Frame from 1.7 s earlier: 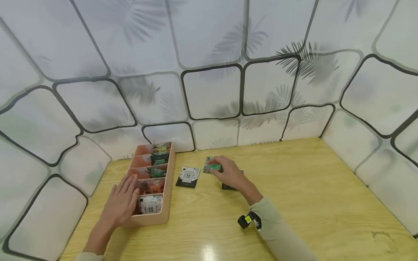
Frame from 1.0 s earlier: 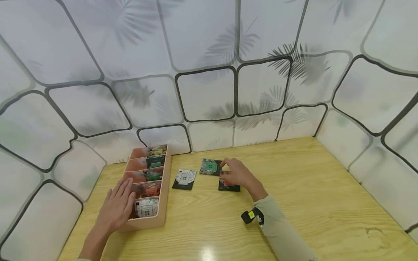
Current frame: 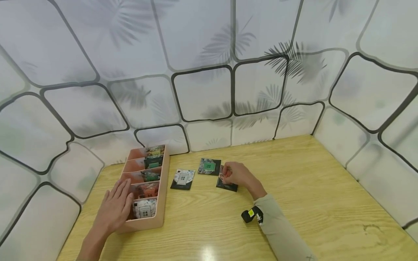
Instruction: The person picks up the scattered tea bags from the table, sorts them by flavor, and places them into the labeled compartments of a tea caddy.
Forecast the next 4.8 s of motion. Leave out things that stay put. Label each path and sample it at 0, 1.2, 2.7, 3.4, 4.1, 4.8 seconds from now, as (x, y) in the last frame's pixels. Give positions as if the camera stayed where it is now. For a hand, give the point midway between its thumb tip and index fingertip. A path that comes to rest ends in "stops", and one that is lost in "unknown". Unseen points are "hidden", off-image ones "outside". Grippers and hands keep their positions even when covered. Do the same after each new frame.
red and black tea bag: (226, 179) (219, 166) (199, 171) (178, 170) (156, 172) (144, 178)
right hand: (223, 178) (217, 164) (198, 170) (179, 167) (157, 168) (145, 173)

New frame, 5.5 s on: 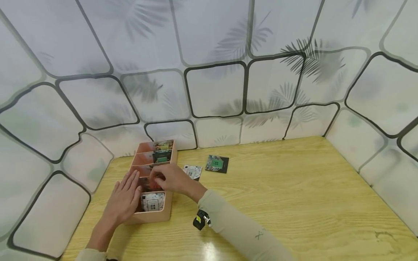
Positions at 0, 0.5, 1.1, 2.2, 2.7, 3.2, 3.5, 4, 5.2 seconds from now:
white and black tea bag: (192, 173) (192, 173) (192, 173) (193, 175) (192, 175) (192, 174) (192, 173) (193, 170) (190, 164)
right hand: (153, 178) (158, 174) (174, 165) (189, 174) (190, 177) (190, 177) (190, 175) (191, 172) (187, 163)

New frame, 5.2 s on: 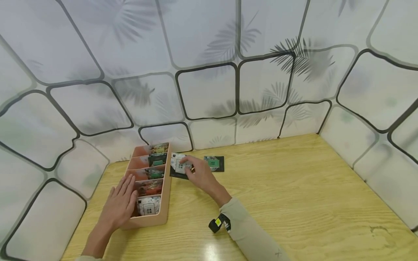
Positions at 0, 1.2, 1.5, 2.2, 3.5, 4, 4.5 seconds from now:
white and black tea bag: (181, 166) (161, 177) (157, 180) (147, 189) (147, 194) (146, 193) (146, 198)
right hand: (182, 165) (165, 176) (162, 179) (154, 187) (154, 193) (152, 191) (150, 197)

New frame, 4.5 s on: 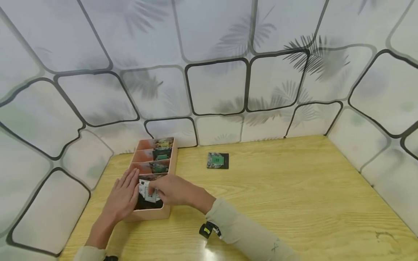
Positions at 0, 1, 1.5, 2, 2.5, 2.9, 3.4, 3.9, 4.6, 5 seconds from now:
green and black tea bag: (217, 160) (217, 160) (214, 161) (216, 161) (219, 164) (218, 163) (213, 163) (210, 161) (210, 160) (202, 160)
right hand: (155, 192) (192, 160) (213, 158) (215, 161) (219, 163) (218, 160) (214, 158) (211, 158) (211, 157) (205, 158)

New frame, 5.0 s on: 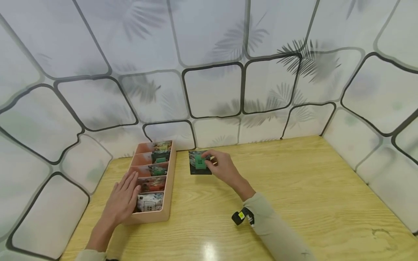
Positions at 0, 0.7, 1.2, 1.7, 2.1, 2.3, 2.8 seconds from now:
green and black tea bag: (200, 162) (184, 159) (171, 157) (156, 159) (154, 164) (154, 167) (156, 169)
right hand: (203, 160) (188, 156) (176, 154) (161, 157) (160, 163) (161, 167) (163, 166)

